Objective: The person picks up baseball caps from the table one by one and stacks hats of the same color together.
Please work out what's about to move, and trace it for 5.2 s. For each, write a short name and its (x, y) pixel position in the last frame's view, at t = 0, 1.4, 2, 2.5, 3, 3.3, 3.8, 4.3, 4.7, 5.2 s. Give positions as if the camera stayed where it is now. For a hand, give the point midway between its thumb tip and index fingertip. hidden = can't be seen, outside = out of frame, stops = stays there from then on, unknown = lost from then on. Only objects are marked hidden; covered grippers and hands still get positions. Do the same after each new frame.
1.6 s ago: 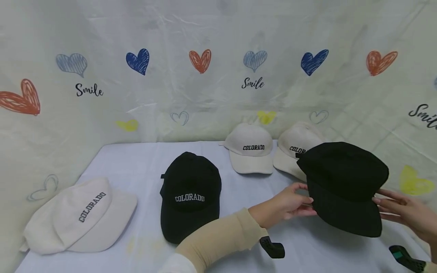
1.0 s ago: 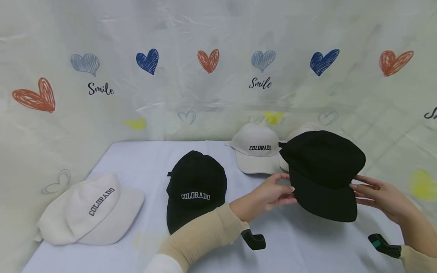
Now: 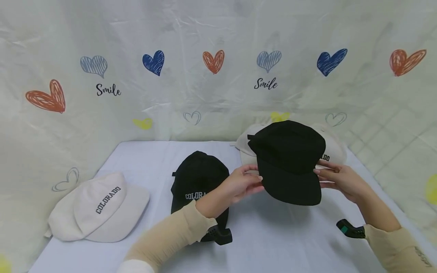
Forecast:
plain black baseball cap: (288, 162) (239, 150) (219, 152) (208, 158) (203, 163) (202, 166) (201, 172) (202, 179) (202, 184) (201, 188)
left hand: (269, 173) (213, 159) (192, 158) (182, 159) (179, 161) (177, 165) (176, 171) (177, 177) (178, 182) (178, 189)
right hand: (323, 166) (274, 155) (254, 157) (242, 164) (236, 169) (235, 171) (235, 177) (236, 184) (235, 189) (235, 194)

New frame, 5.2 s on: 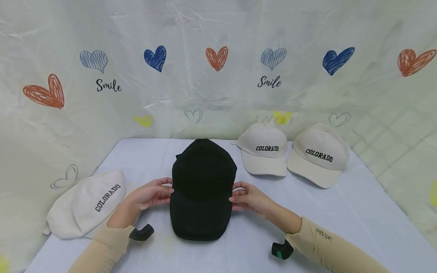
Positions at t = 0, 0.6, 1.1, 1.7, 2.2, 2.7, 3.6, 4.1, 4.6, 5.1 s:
left hand: (178, 188) (178, 193) (179, 194) (179, 192) (179, 189) (179, 188) (172, 176) (209, 164) (266, 167) (263, 162)
right hand: (237, 195) (237, 199) (236, 200) (236, 200) (235, 197) (234, 197) (251, 187) (267, 173) (282, 161) (291, 162)

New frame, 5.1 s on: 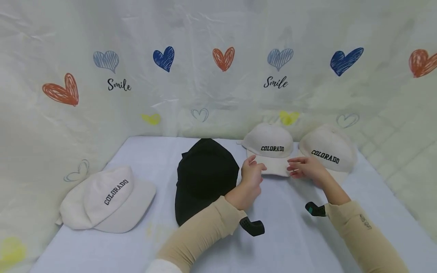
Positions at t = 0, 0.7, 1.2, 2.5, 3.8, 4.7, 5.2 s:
white Colorado baseball cap: (269, 149) (269, 149) (268, 147) (268, 146) (279, 158) (286, 177) (284, 182)
left hand: (267, 161) (261, 164) (261, 165) (259, 169) (264, 176) (269, 191) (269, 196)
right hand: (296, 163) (299, 169) (296, 169) (299, 162) (312, 171) (320, 186) (319, 191)

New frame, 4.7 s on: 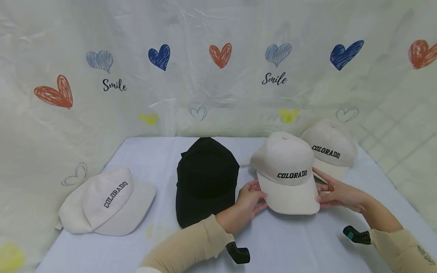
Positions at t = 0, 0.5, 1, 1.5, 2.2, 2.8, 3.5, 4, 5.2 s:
white Colorado baseball cap: (287, 174) (284, 179) (285, 186) (287, 188) (287, 187) (286, 187) (279, 187) stops
left hand: (270, 188) (270, 193) (267, 198) (270, 201) (270, 201) (268, 201) (262, 202) (264, 202) (257, 197)
right hand: (321, 182) (320, 187) (318, 199) (323, 202) (322, 202) (320, 202) (312, 200) (313, 202) (315, 195)

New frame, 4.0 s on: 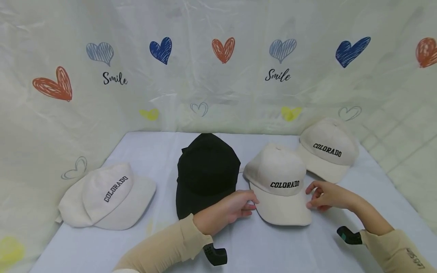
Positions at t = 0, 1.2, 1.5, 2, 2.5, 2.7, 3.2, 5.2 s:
left hand: (265, 200) (258, 195) (252, 191) (226, 195) (193, 192) (179, 188) (143, 197) (86, 222)
right hand: (314, 200) (316, 194) (326, 184) (324, 163) (268, 159) (242, 161) (189, 168) unknown

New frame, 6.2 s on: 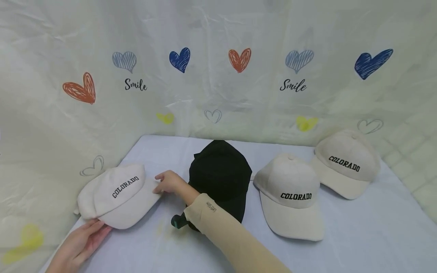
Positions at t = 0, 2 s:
white Colorado baseball cap: (120, 196) (116, 177)
left hand: (109, 220) (81, 188)
right hand: (159, 186) (155, 176)

